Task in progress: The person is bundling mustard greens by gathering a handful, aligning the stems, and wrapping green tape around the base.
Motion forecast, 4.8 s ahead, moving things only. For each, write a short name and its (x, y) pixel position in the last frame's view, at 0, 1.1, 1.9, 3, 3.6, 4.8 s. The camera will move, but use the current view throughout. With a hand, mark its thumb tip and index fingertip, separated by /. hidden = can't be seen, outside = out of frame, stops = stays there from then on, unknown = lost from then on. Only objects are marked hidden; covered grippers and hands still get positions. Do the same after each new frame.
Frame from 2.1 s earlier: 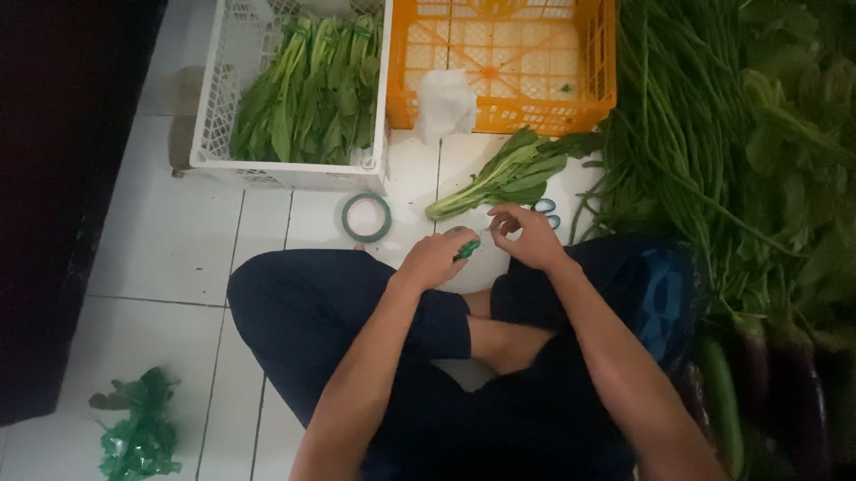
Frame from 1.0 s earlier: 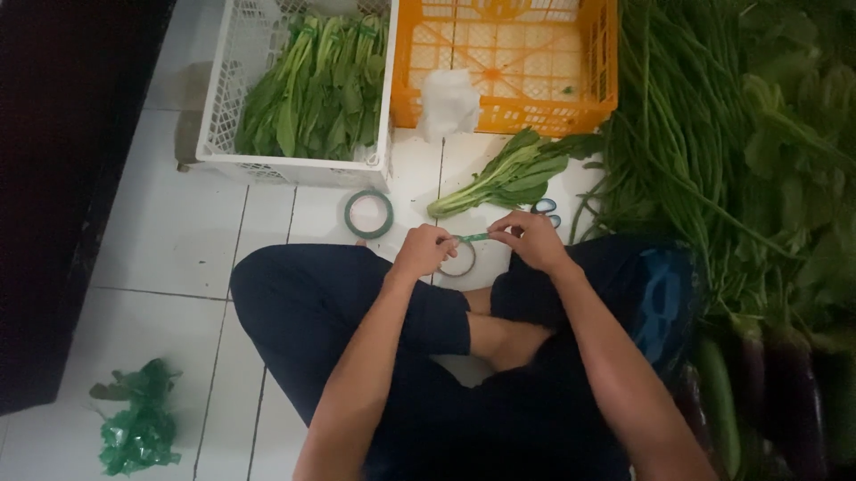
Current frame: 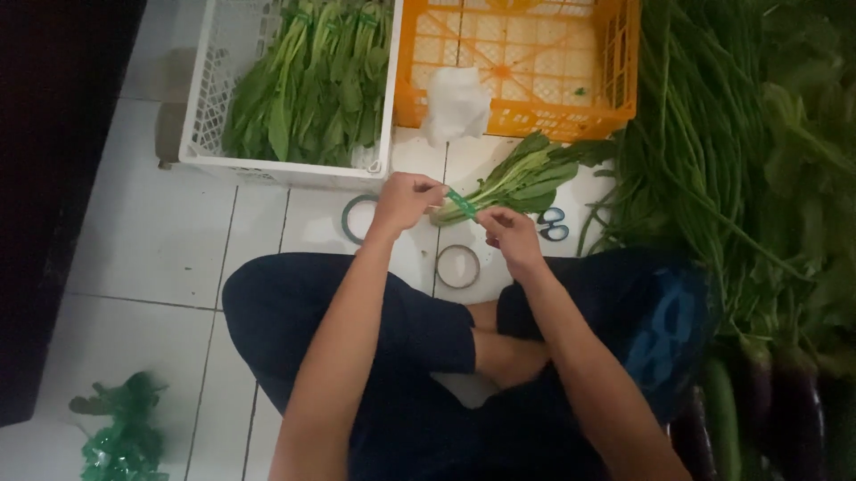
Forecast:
left hand: (442, 192)/(442, 189) (444, 190)/(445, 184) (442, 201)/(443, 196) (443, 204)/(446, 199) (441, 200)/(446, 202) (437, 214)/(443, 198)
right hand: (478, 216)/(480, 217) (464, 228)/(468, 227) (464, 234)/(468, 235) stops

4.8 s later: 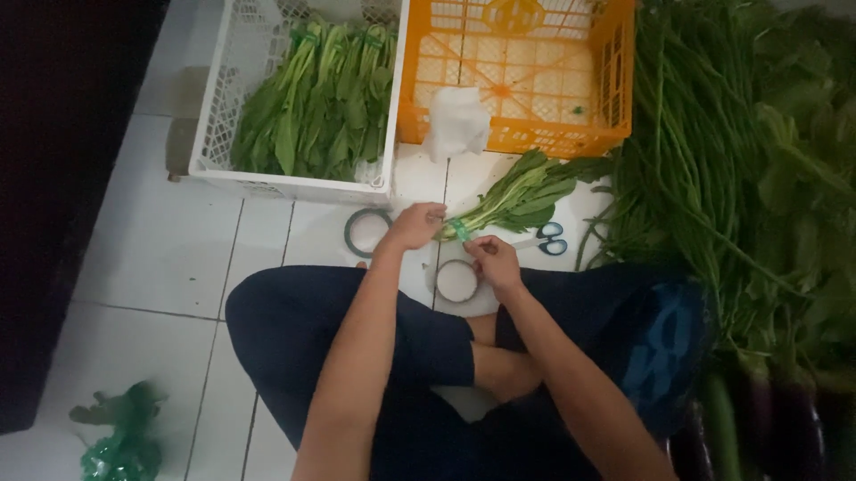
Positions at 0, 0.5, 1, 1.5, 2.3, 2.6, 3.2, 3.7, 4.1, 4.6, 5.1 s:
left hand: (439, 224)/(445, 208) (443, 223)/(452, 220) (453, 244)/(456, 208) (444, 241)/(448, 215) (449, 244)/(451, 223) (451, 244)/(455, 224) (452, 239)/(462, 219) (458, 243)/(474, 229) (457, 240)/(467, 224) stops
right hand: (469, 246)/(472, 248) (470, 247)/(472, 249) (468, 251)/(472, 250) (473, 244)/(475, 242) (480, 238)/(477, 243) (480, 235)/(477, 243) (480, 241)/(478, 241) (473, 229)/(476, 245) (477, 239)/(475, 242) stops

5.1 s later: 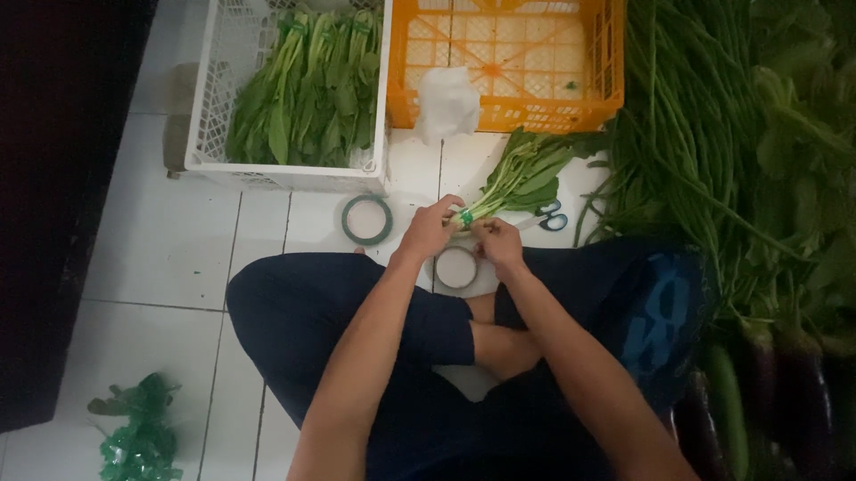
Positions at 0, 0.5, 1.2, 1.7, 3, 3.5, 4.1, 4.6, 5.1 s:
right hand: (475, 227)/(477, 227) (470, 228)/(482, 225) (473, 229)/(480, 226) (475, 227)/(482, 227) (477, 226)/(479, 215) (476, 224)/(479, 217) (478, 211)/(471, 207) (471, 212)/(469, 209) (471, 208)/(472, 207)

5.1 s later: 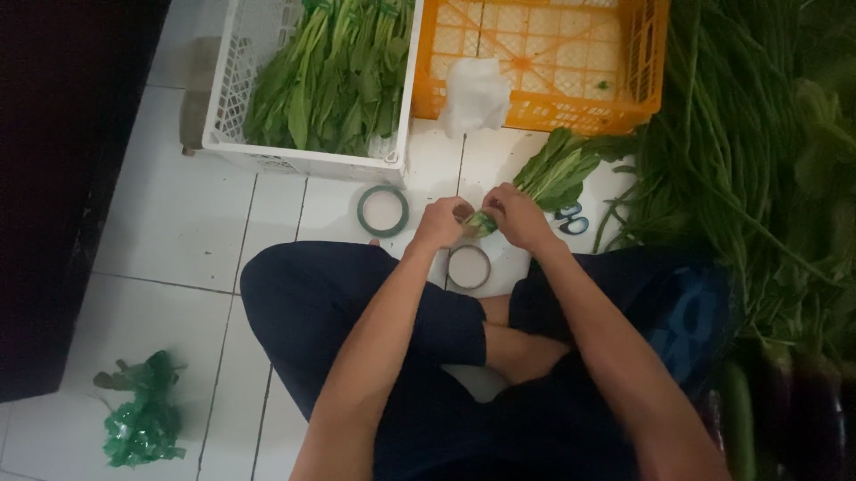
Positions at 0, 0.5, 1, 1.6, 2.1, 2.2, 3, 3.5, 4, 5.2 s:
green tape strip: (486, 222) (485, 227) (485, 225) (486, 225) (486, 224) (486, 224) (485, 225) (479, 224) (494, 237) (506, 225)
bunch of mustard greens: (547, 176) (542, 178) (541, 177) (546, 179) (546, 177) (546, 177) (547, 177) (540, 179) (546, 199) (553, 202)
left hand: (459, 227)/(470, 210) (470, 214)/(473, 209) (472, 216)/(474, 210) (465, 226)/(467, 220) (466, 231)/(468, 218) (465, 231)/(469, 218) (463, 233)/(469, 212) (466, 237)/(478, 214) (483, 252)/(483, 225) (492, 240)/(484, 209)
right hand: (486, 206)/(486, 206) (488, 213)/(484, 209) (485, 210)/(484, 207) (485, 210)/(485, 207) (486, 206)/(486, 204) (486, 209)/(485, 206) (484, 211)/(488, 205) (506, 202)/(506, 195) (503, 256)/(505, 227) (511, 258)/(528, 210)

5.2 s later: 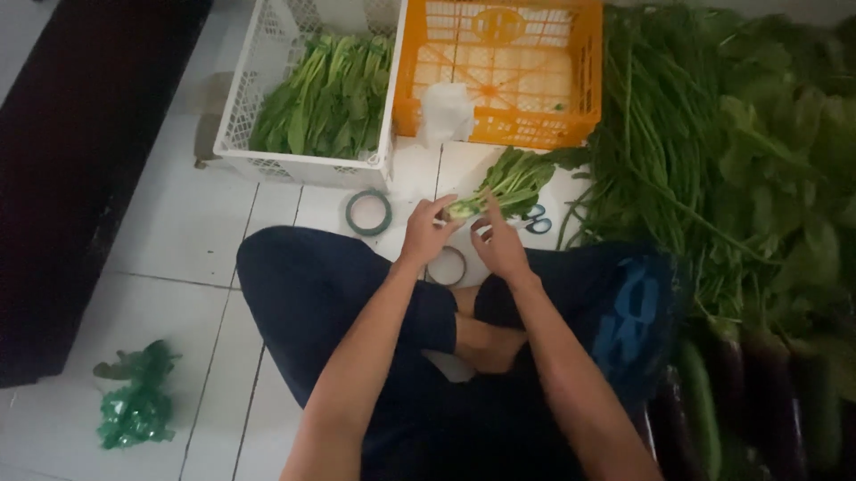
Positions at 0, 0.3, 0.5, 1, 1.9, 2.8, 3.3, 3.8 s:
green tape strip: (471, 207) (469, 205) (468, 203) (463, 199) (458, 184) (461, 23) outside outside
bunch of mustard greens: (510, 186) (508, 185) (510, 183) (505, 182) (474, 186) (445, 77) (387, 42) (372, 29)
left hand: (460, 222)/(453, 196) (455, 210)/(452, 201) (455, 205)/(452, 203) (451, 205)/(448, 206) (430, 186)/(428, 168) (328, 70)/(329, 57) (297, 114)/(276, 106) (302, 117)/(279, 123)
right hand: (476, 235)/(489, 193) (478, 229)/(498, 191) (473, 233)/(476, 192) (470, 233)/(465, 199) (482, 208)/(482, 172) (420, 117)/(431, 88) (368, 61)/(376, 46) (357, 62)/(353, 21)

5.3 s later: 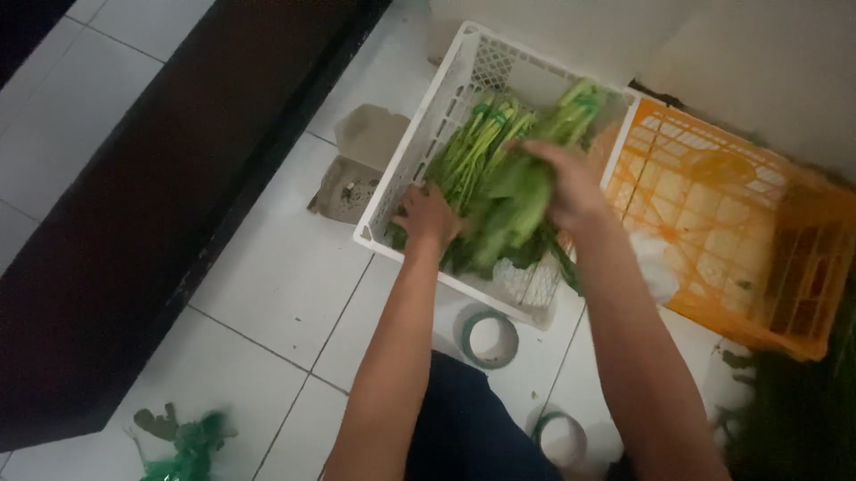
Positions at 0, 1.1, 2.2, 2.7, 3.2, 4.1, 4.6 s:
green tape strip: (583, 103) (469, 101) stops
bunch of mustard greens: (532, 180) (438, 144) (431, 150) (431, 147) (432, 152) (444, 160) (444, 160)
left hand: (453, 209)/(427, 184) (467, 229)/(441, 198) (463, 224)/(450, 219) (469, 226)/(455, 214) (471, 235)/(457, 217) (467, 208)/(436, 181) (477, 220)/(453, 177)
right hand: (525, 143)/(524, 133) (433, 119)/(470, 108) (411, 188)/(408, 181) (391, 226)/(385, 208) (422, 176)/(418, 170) (513, 220)/(503, 198) outside/(663, 465)

